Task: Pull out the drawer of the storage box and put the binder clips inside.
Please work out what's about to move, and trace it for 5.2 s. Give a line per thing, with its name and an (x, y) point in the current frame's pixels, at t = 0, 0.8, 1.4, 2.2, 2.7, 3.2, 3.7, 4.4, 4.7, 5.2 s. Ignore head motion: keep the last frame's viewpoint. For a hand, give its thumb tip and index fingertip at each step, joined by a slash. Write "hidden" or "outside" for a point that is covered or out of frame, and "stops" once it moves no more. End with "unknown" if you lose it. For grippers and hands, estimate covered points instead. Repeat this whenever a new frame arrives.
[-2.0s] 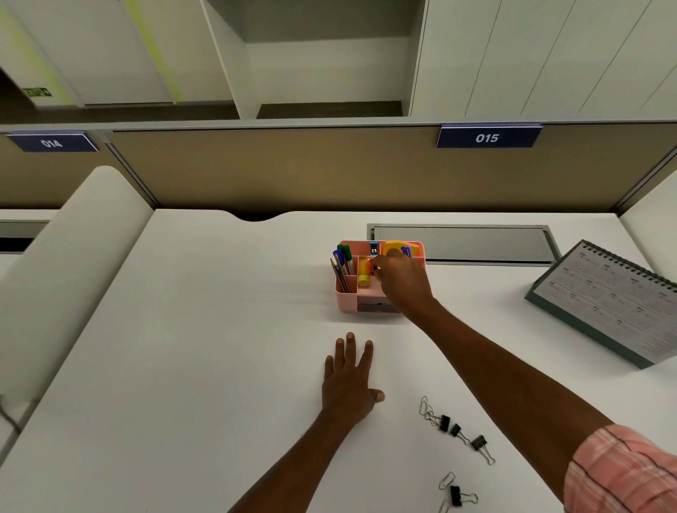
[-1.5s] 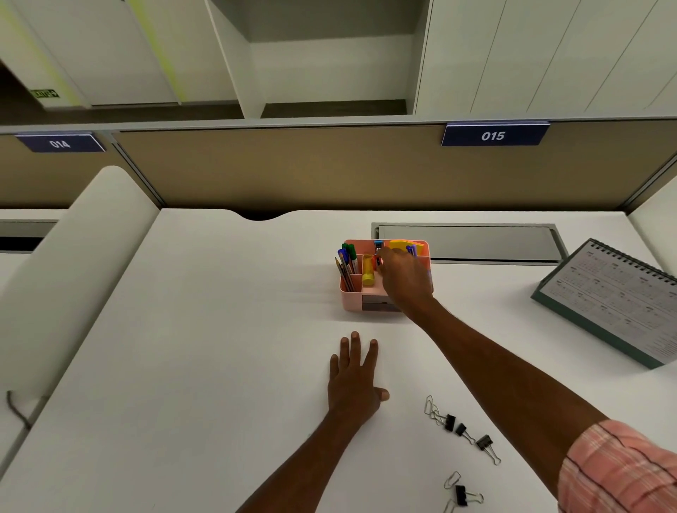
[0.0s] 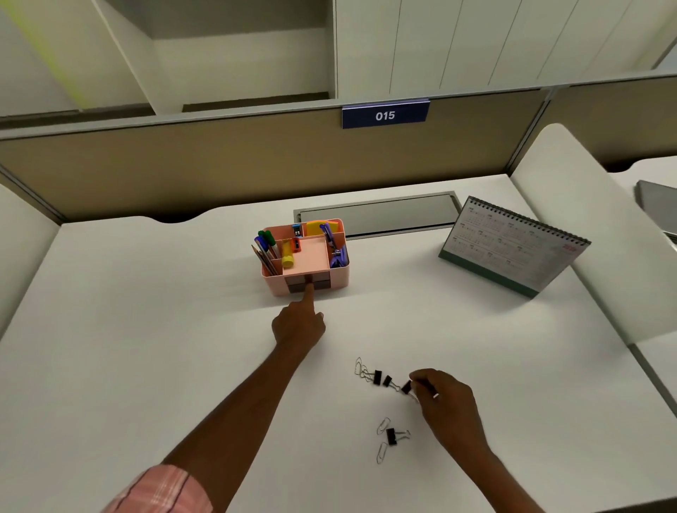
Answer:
lower translucent drawer: (310, 287) (311, 302) (311, 310) (321, 310) stops
black binder clip: (391, 436) (391, 436) (391, 436) (391, 415) (396, 405) (382, 399) (315, 301) (318, 305) (319, 307) (321, 309)
black binder clip: (407, 387) (407, 387) (407, 387) (407, 387) (407, 387) (408, 385) (410, 383) (405, 382) (408, 382) (389, 379)
left hand: (321, 310)/(307, 279) (311, 335)/(307, 301) (315, 345)/(307, 308) (361, 402)/(344, 366) (382, 400)/(373, 399) (380, 390)/(383, 395) (309, 301)/(309, 300) (314, 297)/(312, 297) (315, 291)/(314, 296) (392, 379)/(390, 382)
right hand: (418, 388)/(411, 381) (428, 413)/(422, 406) (414, 430)/(408, 420) (385, 424)/(386, 414) (396, 412)/(388, 397) (388, 405)/(386, 387) (417, 388)/(412, 380) (408, 388)/(407, 383) (414, 389)/(409, 380) (387, 393)/(387, 365)

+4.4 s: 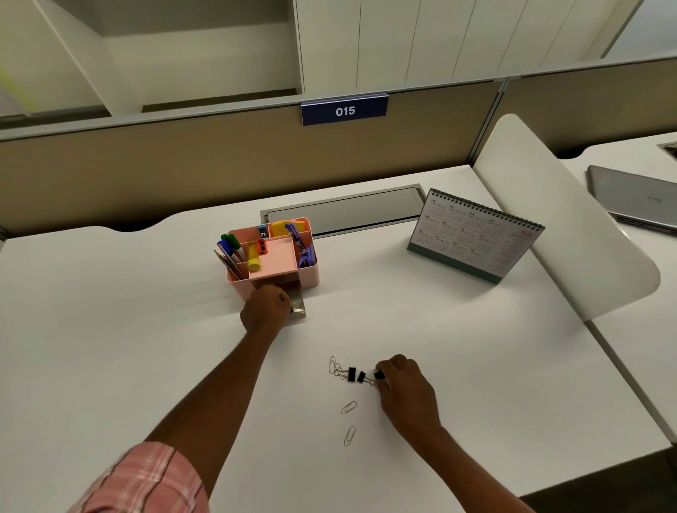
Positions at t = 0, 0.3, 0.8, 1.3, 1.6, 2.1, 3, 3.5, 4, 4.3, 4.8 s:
black binder clip: (379, 376) (381, 375) (361, 375) (307, 344) (269, 303) hidden hidden (277, 311) stops
small black binder clip: (362, 377) (362, 377) (362, 377) (362, 377) (361, 379) (361, 376) (367, 375) (352, 373) (326, 366) (282, 312) (282, 308)
left hand: (284, 298)/(282, 299) (283, 293)/(283, 298) (363, 374)/(362, 378) (306, 345)/(307, 344) (271, 300)/(269, 299) (271, 302)/(259, 306) (279, 304)/(279, 303) (348, 370)/(343, 383) (326, 360)/(321, 371) (278, 307)/(273, 320) (276, 294)/(266, 300)
right hand: (381, 382)/(380, 377) (387, 382)/(382, 374) (359, 389)/(358, 361) (355, 392)/(357, 369) (365, 387)/(362, 380) (367, 382)/(362, 378) (368, 380)/(364, 366) (349, 380)/(350, 356) (338, 385)/(342, 354) (352, 388)/(351, 371) (356, 374)/(354, 368)

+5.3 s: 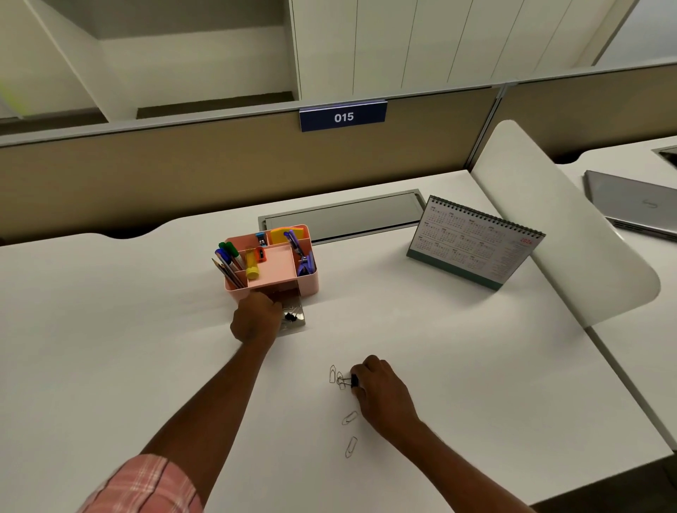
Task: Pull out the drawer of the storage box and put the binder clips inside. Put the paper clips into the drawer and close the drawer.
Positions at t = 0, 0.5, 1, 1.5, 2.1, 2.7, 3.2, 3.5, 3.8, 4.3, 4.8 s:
lower translucent drawer: (291, 314) (291, 314) (291, 314) (291, 314) (291, 314) (291, 314) (279, 312) (277, 306) (277, 299) stops
black binder clip: (354, 381) (356, 379) (327, 363) (269, 305) hidden hidden hidden hidden hidden hidden hidden
left hand: (276, 303)/(266, 310) (318, 342)/(315, 349) (318, 359)/(314, 368) (260, 303)/(255, 303) (267, 306)/(266, 313) (291, 339)/(291, 340) (299, 349)/(288, 325) (299, 336)/(286, 312) (299, 327)/(287, 303) (299, 320)/(287, 295) (283, 299)/(285, 295)
right hand: (358, 383)/(355, 377) (364, 384)/(355, 380) (353, 388)/(350, 372) (368, 387)/(363, 388) stops

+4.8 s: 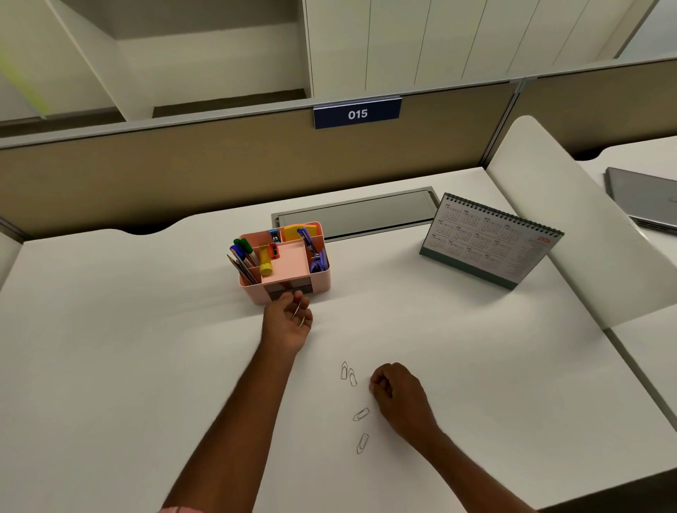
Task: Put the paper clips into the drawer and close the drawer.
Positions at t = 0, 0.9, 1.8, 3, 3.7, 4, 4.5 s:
upper translucent drawer: (289, 286) (290, 293) (291, 308) stops
left hand: (296, 296)/(298, 291) (295, 309)/(299, 302) (291, 324)/(301, 315) (332, 391)/(332, 368) (343, 369)/(340, 356) (342, 366)/(339, 369) (341, 364)/(339, 365)
right hand: (378, 386)/(376, 387) (378, 386)/(377, 388) (379, 396)/(378, 397) (347, 419)/(355, 370) (350, 418)/(367, 369) (350, 417)/(366, 369) (353, 406)/(365, 369)

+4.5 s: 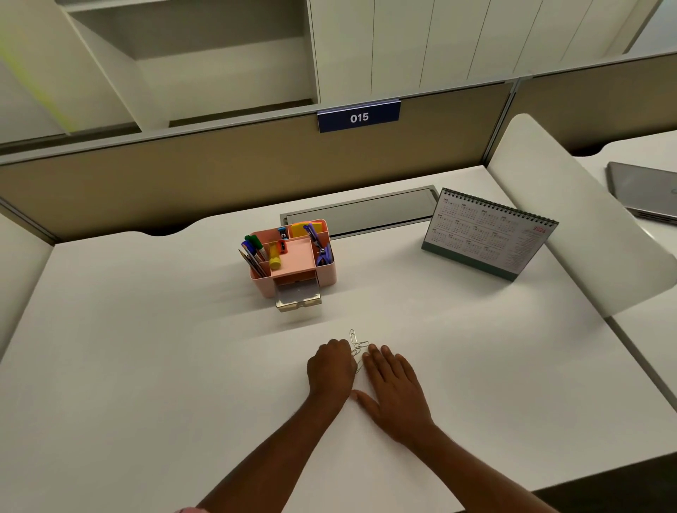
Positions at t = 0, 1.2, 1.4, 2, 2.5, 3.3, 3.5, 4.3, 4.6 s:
silver paper clip: (355, 352) hidden hidden hidden (327, 327) hidden hidden hidden hidden
silver paper clip: (359, 366) (364, 361) (365, 360) (376, 347) (373, 348) (373, 349) (373, 349) (360, 349) (334, 321)
left hand: (346, 351)/(345, 353) (338, 347)/(342, 352) (345, 344)/(342, 345) (337, 380)/(342, 368) (341, 339)/(340, 341) (297, 286)/(292, 288) (296, 282)/(295, 286) (359, 344)/(358, 346) (329, 318)/(331, 320)
right hand: (357, 390)/(369, 356) (376, 357)/(373, 366) (377, 369)/(380, 367) (384, 354)/(383, 359) (381, 357)/(380, 360) (380, 358)/(381, 361) (380, 358)/(380, 360) (362, 353)/(363, 356) (371, 346)/(370, 350)

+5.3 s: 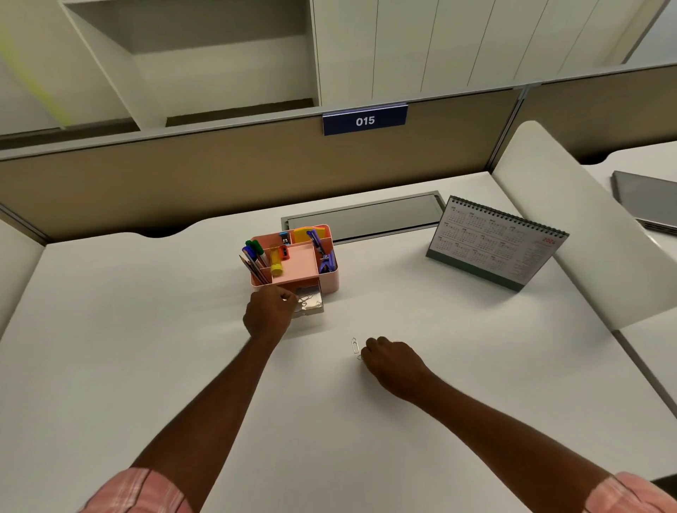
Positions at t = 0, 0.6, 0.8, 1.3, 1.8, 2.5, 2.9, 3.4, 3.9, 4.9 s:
silver paper clip: (355, 345) (355, 345) (355, 345) (355, 345) (355, 345) hidden hidden (352, 344) (352, 349) (294, 301)
silver paper clip: (361, 354) (361, 359) (361, 361) (361, 365) (346, 347) hidden hidden hidden hidden hidden
left hand: (291, 295)/(289, 298) (292, 295)/(287, 298) (290, 294)/(288, 296) (356, 363)/(355, 366) (338, 350)/(339, 354) (289, 296)/(289, 297) (288, 299)/(284, 302) (285, 300)/(281, 304) (344, 333)/(342, 328) (289, 297)/(288, 292)
right hand: (395, 372)/(386, 373) (398, 372)/(390, 376) (395, 366)/(387, 371) (373, 360)/(377, 361) (368, 352)/(371, 354) (370, 370)/(362, 368) (387, 371)/(373, 377) (366, 345)/(367, 347) (359, 356)/(358, 359) (367, 384)/(371, 378)

